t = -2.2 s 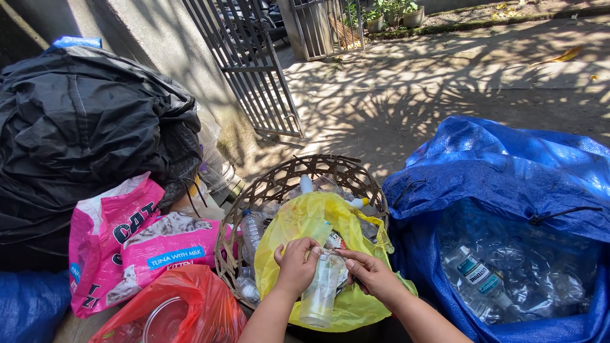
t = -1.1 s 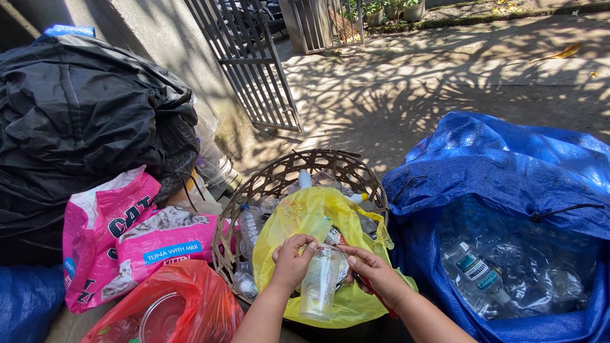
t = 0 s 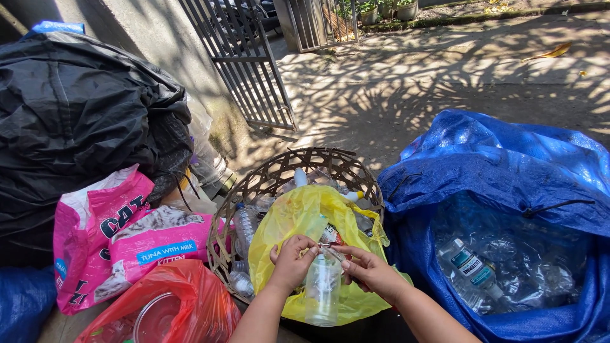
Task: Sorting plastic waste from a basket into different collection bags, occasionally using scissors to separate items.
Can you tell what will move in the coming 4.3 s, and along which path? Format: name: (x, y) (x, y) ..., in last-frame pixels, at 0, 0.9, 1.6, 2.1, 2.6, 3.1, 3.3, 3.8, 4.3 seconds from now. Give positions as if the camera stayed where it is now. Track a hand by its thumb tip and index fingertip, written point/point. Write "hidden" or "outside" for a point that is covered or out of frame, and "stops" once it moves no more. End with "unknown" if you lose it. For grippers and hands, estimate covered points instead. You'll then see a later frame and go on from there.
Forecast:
clear plastic cup: (323, 288) (329, 280) (318, 268) (315, 281) (315, 281) (319, 265) (321, 255) (305, 217) (219, 283)
red utility knife: (351, 267) (372, 271) (368, 278) (352, 261) (342, 258) (375, 284) (369, 281) (377, 328) outside
left hand: (316, 251)/(316, 252) (318, 246)/(317, 248) (296, 238)/(302, 237) (318, 247)/(315, 241) (315, 243)/(315, 243) (295, 230)/(298, 231) (291, 224)/(296, 222) (279, 228)/(283, 229) (194, 313)/(202, 302)
right hand: (344, 263)/(333, 250) (362, 248)/(354, 241) (348, 246)/(339, 227) (343, 253)/(332, 248) (333, 251)/(325, 243) (352, 243)/(352, 262) (347, 250)/(347, 260) (356, 290)/(347, 282) (368, 331)/(357, 324)

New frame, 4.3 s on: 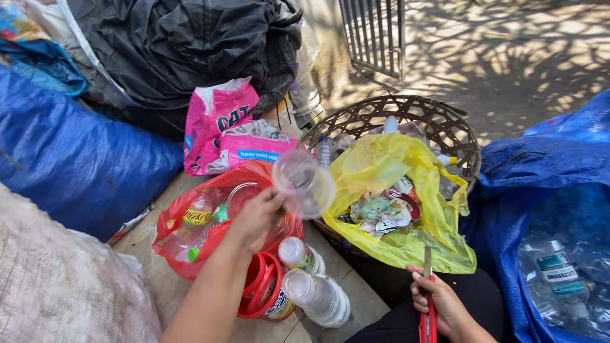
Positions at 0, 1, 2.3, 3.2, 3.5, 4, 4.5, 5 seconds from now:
clear plastic cup: (304, 184) (304, 286) (305, 289) (299, 272) stops
red utility knife: (428, 305) (432, 308) (433, 309) (438, 310) (442, 308) (446, 305) (446, 308) (448, 281)
left hand: (282, 197)/(289, 192) (328, 305)/(280, 267) (335, 308)/(291, 283) (318, 318)/(283, 296) outside outside/(281, 337) (250, 307)/(239, 314) (246, 300)/(248, 296)
right hand: (417, 275)/(408, 267) (422, 274)/(411, 267) (424, 276)/(413, 270) (429, 276)/(417, 269) (431, 276)/(420, 269) (435, 273)/(424, 265) stops

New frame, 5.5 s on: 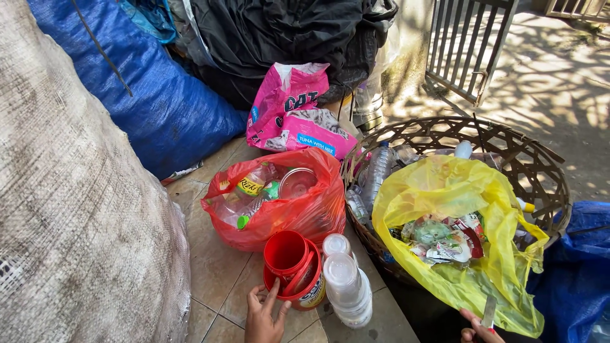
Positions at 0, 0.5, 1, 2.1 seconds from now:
left hand: (287, 303)/(278, 282) (287, 304)/(279, 293) (273, 243)/(263, 227) (290, 223)/(287, 222)

